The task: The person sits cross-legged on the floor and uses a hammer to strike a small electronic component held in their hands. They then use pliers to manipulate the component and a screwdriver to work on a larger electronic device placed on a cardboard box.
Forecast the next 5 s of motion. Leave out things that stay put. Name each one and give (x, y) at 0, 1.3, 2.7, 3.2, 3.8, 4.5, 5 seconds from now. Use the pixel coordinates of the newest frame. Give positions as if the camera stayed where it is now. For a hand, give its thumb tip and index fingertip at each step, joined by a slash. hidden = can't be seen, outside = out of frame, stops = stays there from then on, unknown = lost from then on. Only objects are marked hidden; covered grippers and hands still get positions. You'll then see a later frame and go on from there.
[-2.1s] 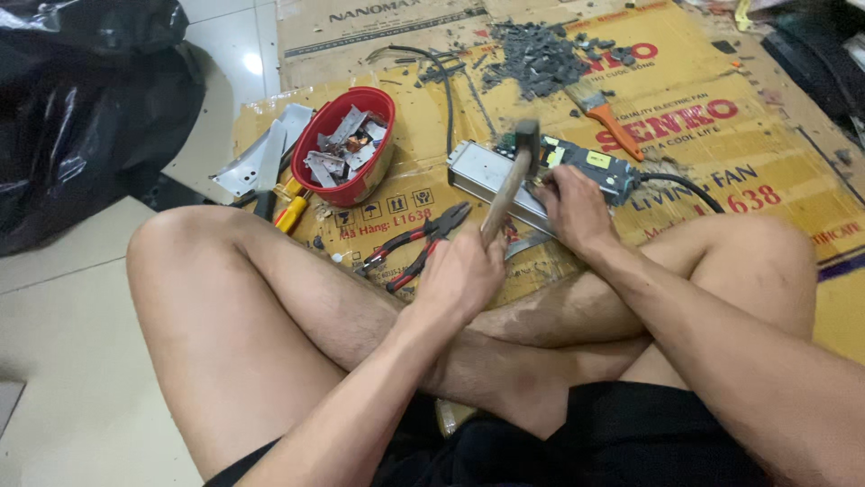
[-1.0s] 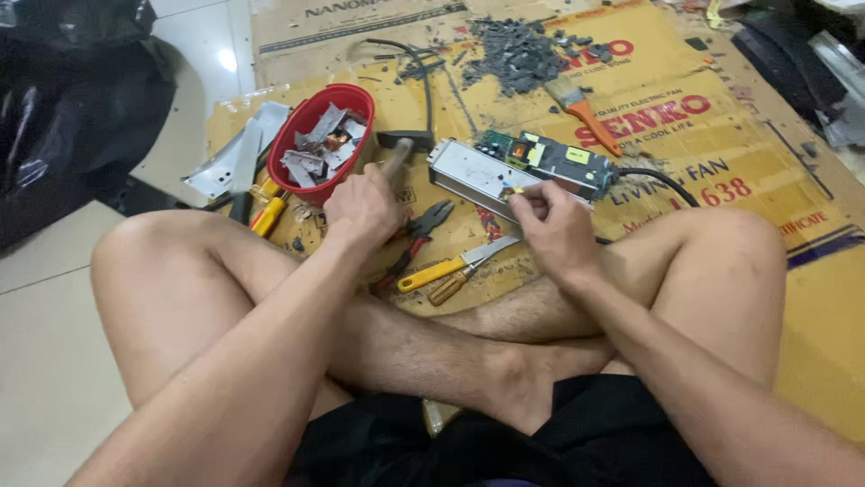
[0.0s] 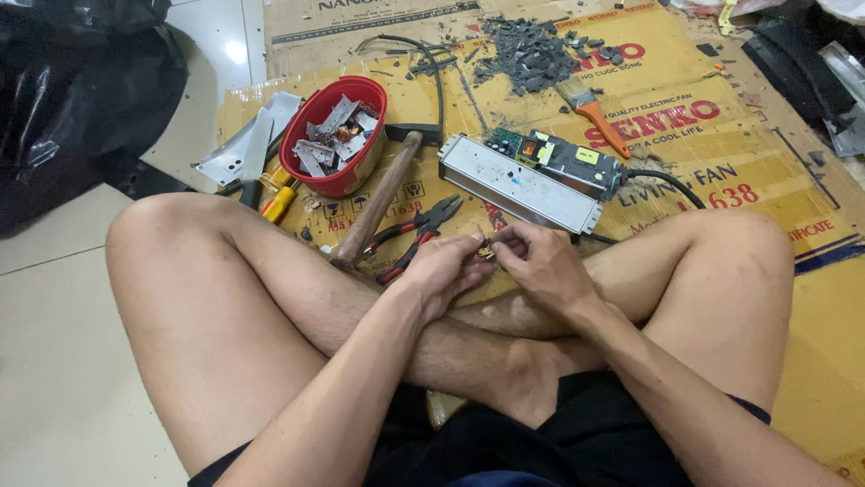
left hand: (483, 235)/(481, 238) (491, 260)/(480, 236) (484, 239)/(477, 226) (478, 224)/(475, 234) (488, 239)/(481, 231) stops
right hand: (491, 245)/(494, 244) (506, 209)/(499, 231) (522, 209)/(523, 201) (479, 238)/(486, 218) (496, 239)/(495, 227) (495, 238)/(498, 246) (498, 241)/(502, 246)

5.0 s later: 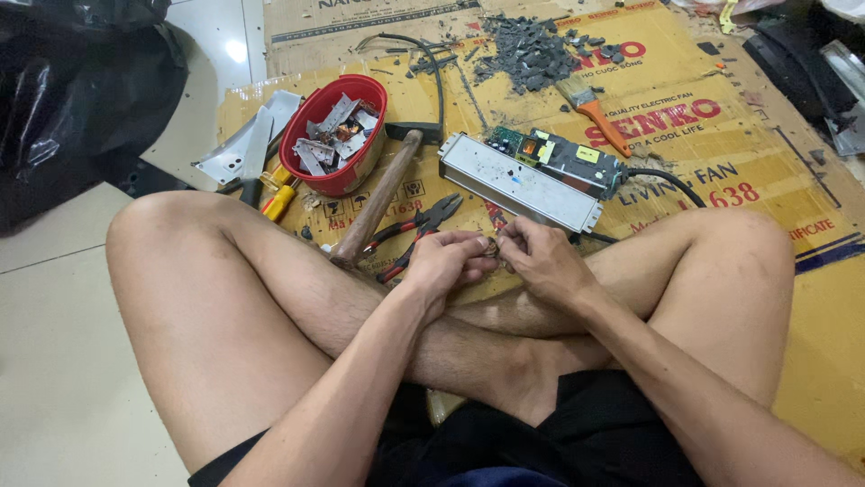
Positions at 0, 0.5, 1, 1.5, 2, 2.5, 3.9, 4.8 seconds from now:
small yellow-taped transformer coil: (492, 248) (492, 248) (494, 246) (493, 250) (487, 250) (497, 251) (486, 241) (472, 247)
left hand: (490, 243)/(484, 239) (489, 246)/(483, 237) (493, 251)/(490, 240) (492, 254)/(496, 247) (484, 246)/(485, 241) (500, 249)/(500, 241) (471, 234)/(498, 225) (475, 238)/(482, 230)
right hand: (498, 239)/(502, 245) (498, 250)/(500, 248) (495, 257)/(500, 259) (496, 250)/(504, 262) (490, 253)/(494, 253) (503, 246)/(497, 250) (535, 227)/(531, 230) (477, 239)/(478, 246)

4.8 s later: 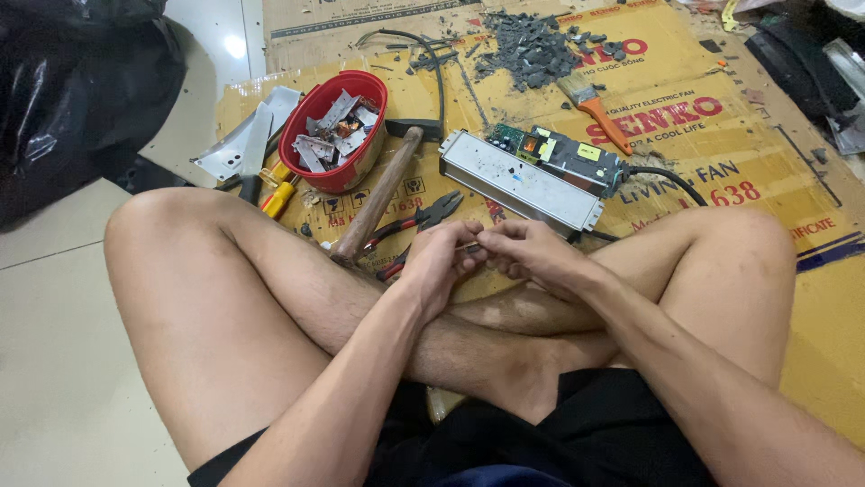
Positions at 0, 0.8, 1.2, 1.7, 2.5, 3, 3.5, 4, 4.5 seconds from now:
small yellow-taped transformer coil: (472, 245) (468, 241) (475, 243) (451, 239) (460, 241) (463, 243) (454, 240) (438, 234) (449, 236)
left hand: (475, 236)/(482, 228) (464, 228)/(477, 223) (477, 236)/(471, 228) (456, 225)/(460, 224) (471, 212)/(472, 225) (479, 232)/(471, 230) (467, 232)/(464, 237) (448, 212)/(442, 222) (462, 215)/(459, 216)
right hand: (477, 237)/(478, 244) (495, 229)/(498, 231) (507, 224)/(508, 229) (558, 197)/(556, 205) (494, 233)/(495, 238) (487, 242)/(491, 245) (494, 244)/(494, 246) (501, 229)/(501, 229) (488, 236)/(484, 230)

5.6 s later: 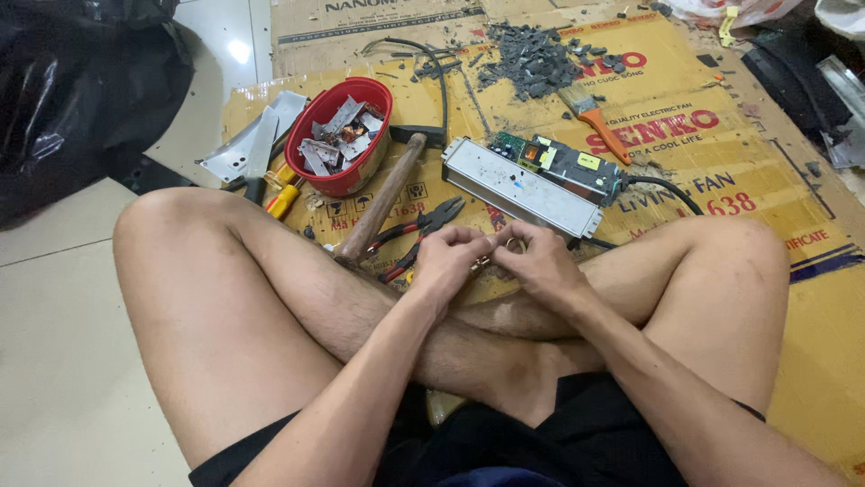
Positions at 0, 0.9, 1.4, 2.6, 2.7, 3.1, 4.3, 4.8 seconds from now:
small yellow-taped transformer coil: (482, 254) (483, 254) (481, 253) (428, 214) (407, 203) (337, 167) (480, 236) (481, 239)
thin golden wire strand: (511, 246) (494, 261) (492, 257) (523, 232) (528, 237) (581, 147) hidden hidden
left hand: (496, 241)/(486, 238) (490, 249)/(487, 255) (490, 244)/(486, 251) (435, 187)/(430, 197) (399, 142)/(391, 156) (315, 136)/(320, 149) (482, 239)/(475, 231) (482, 251)/(475, 233)
right hand: (493, 253)/(488, 248) (492, 249)/(491, 255) (486, 243)/(487, 252) (517, 219)/(517, 217) (519, 232)/(515, 226) (580, 131)/(568, 120) (480, 247)/(481, 227) (490, 237)/(485, 226)

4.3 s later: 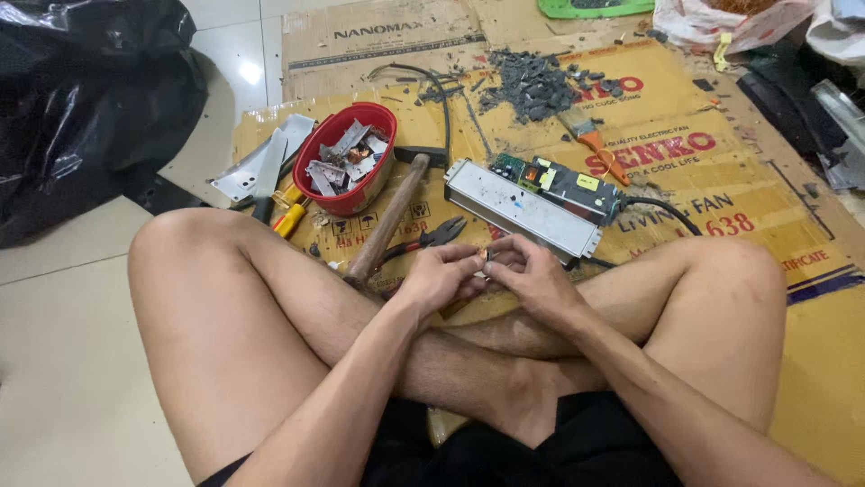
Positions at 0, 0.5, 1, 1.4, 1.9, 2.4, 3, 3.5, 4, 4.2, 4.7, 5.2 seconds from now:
small yellow-taped transformer coil: (482, 257) (483, 260) (486, 268) (488, 270) (491, 263) (494, 271) (475, 270) (453, 247) (482, 276) (459, 245) (481, 276) (470, 244)
left hand: (484, 260)/(478, 252) (484, 272)/(477, 254) (486, 275)/(481, 260) (484, 260)/(483, 261) (499, 275)/(491, 263) (501, 269)/(489, 268) (481, 266)/(479, 258) (466, 246)/(460, 242) (478, 275)/(473, 272) (462, 244)/(462, 242) (497, 277)/(492, 270) (474, 250)/(466, 242)
right hand: (482, 269)/(483, 249) (492, 259)/(487, 248) (495, 265)/(490, 253) (496, 260)/(495, 254) (505, 258)/(500, 249) (500, 261)/(495, 255) (542, 236)/(535, 235) (540, 239)/(531, 235) (492, 254)/(489, 258) (493, 258)/(496, 270) (548, 232)/(541, 242) (481, 275)/(470, 233)

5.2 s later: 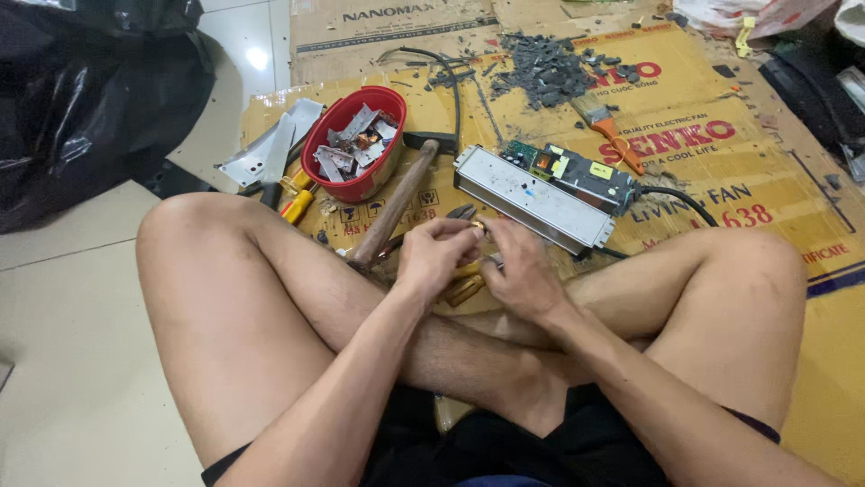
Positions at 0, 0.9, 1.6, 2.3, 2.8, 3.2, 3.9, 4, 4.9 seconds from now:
small yellow-taped transformer coil: (477, 230) (451, 217) (473, 243) (481, 257) (470, 250) (445, 234) (494, 253) (493, 255) (497, 264)
left hand: (482, 236)/(474, 228) (454, 219)/(450, 209) (476, 243)/(474, 233) (471, 265)/(487, 249) (482, 257)/(477, 247) (460, 242)/(450, 234) (496, 257)/(482, 247) (494, 255)/(480, 251) (501, 272)/(499, 265)
right hand: (488, 262)/(478, 219) (495, 263)/(502, 280) (506, 243)/(496, 227) (492, 252)/(500, 269) (522, 234)/(519, 244) (582, 214)/(583, 208) (499, 245)/(498, 265) (499, 242)/(504, 267) (537, 174)/(538, 184)

